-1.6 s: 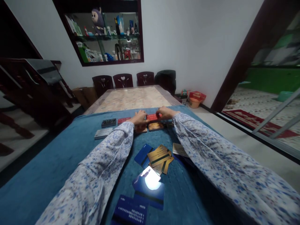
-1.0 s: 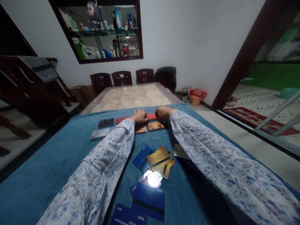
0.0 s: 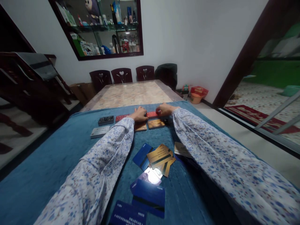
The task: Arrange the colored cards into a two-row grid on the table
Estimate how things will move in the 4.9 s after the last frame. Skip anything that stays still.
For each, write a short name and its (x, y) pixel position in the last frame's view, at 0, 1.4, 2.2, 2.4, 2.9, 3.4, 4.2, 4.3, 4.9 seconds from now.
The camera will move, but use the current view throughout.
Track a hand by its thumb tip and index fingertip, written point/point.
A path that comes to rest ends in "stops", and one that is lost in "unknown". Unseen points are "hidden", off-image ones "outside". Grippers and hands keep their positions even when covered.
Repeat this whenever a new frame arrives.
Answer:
gold card with black stripe: (158, 154) (158, 154) (157, 153) (158, 154) (159, 154) (159, 154) (154, 145) stops
left hand: (147, 119)/(146, 116) (141, 128)/(142, 131) (151, 155)/(152, 154) (155, 162)/(152, 160) (156, 165)/(151, 162) (152, 162)/(151, 162) (143, 148)/(150, 144) (143, 149)/(150, 143) (144, 149)/(149, 140)
right hand: (158, 115)/(157, 115) (161, 122)/(160, 125) (162, 153)/(160, 147) (163, 159)/(159, 150) (164, 160)/(159, 152) (164, 158)/(162, 154) (164, 144)/(157, 140) (163, 145)/(157, 139) (163, 145)/(157, 136)

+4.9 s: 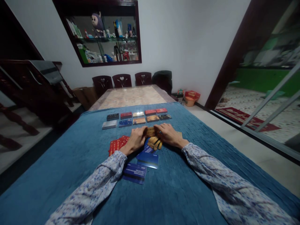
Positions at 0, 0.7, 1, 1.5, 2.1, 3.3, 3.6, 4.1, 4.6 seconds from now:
gold card with black stripe: (151, 131) (151, 131) (151, 130) (153, 128) (153, 119) stops
left hand: (144, 136)/(147, 129) (144, 137)/(146, 127) (145, 137)/(147, 128) (146, 134)/(148, 127) (148, 125)/(148, 120) (148, 122)/(147, 121) (148, 123)/(147, 122) (148, 123)/(147, 121) (146, 122)/(147, 119)
right hand: (159, 133)/(153, 127) (158, 135)/(155, 126) (159, 134)/(155, 125) (160, 131)/(157, 127) (161, 122)/(159, 119) (157, 120)/(157, 118) stops

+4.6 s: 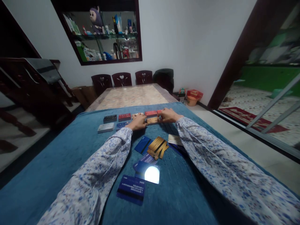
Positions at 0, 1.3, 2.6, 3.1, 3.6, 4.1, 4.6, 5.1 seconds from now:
blue card: (143, 144) (143, 144) (139, 144) (137, 142) (136, 139) stops
left hand: (146, 125)/(147, 121) (139, 148)/(143, 142) (135, 149)/(136, 146) (132, 141)/(135, 143) (129, 139)/(135, 135) (129, 140)/(135, 134) (130, 142)/(133, 133) (131, 143)/(132, 133)
right hand: (160, 121)/(158, 119) (150, 136)/(147, 135) (148, 147)/(142, 140) (143, 136)/(143, 138) (145, 134)/(141, 133) (146, 138)/(141, 131) stops

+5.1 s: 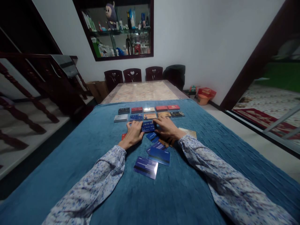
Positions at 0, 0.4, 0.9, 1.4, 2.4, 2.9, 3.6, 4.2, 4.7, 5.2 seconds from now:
blue card: (149, 126) (147, 127) (140, 124) (136, 119) stops
left hand: (143, 132)/(144, 124) (140, 132)/(142, 125) (134, 129)/(136, 123) (131, 124)/(133, 120) (131, 122)/(133, 120) (130, 122)/(133, 120) (130, 122)/(133, 120) (128, 122)/(133, 118) (126, 129)/(131, 126) (125, 140)/(133, 136)
right hand: (155, 131)/(152, 122) (153, 132)/(151, 123) (147, 129)/(146, 123) (142, 122)/(142, 119) (142, 121)/(141, 117) (142, 120)/(141, 118) (142, 121)/(141, 118) (143, 119)/(141, 116) (141, 125)/(138, 123) (135, 135)/(134, 134)

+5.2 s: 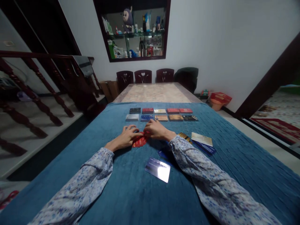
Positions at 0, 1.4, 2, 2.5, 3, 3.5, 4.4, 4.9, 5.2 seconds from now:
red card: (138, 141) (139, 138) (138, 139) (139, 138) (144, 135) (156, 128) (171, 114) (173, 110) (173, 109)
left hand: (135, 138)/(144, 136) (134, 140)/(134, 139) (135, 145)/(134, 139) (135, 144)/(135, 138) (139, 142)/(140, 136) (151, 133)/(151, 129) (167, 118)/(165, 116) (170, 114)/(168, 113) (169, 112)/(167, 112)
right hand: (145, 135)/(144, 134) (143, 143)/(144, 137) (144, 144)/(144, 137) (147, 145)/(145, 136) (151, 141)/(149, 133) (164, 134)/(163, 128) (176, 117)/(176, 115) (179, 114)/(177, 112) (178, 112)/(176, 111)

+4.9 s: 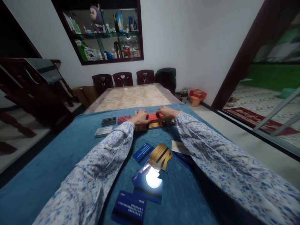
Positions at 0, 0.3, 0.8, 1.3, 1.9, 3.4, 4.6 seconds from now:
left hand: (149, 121)/(148, 120) (148, 120)/(147, 119) (148, 119)/(148, 119) (148, 119)/(148, 118) (146, 119)/(147, 116) (150, 145)/(153, 149) (160, 160)/(155, 159)
right hand: (159, 120)/(157, 118) (158, 118)/(157, 116) (158, 117)/(156, 116) (158, 116)/(155, 116) (158, 116)/(155, 113) (163, 142)/(162, 142) (165, 156)/(160, 150)

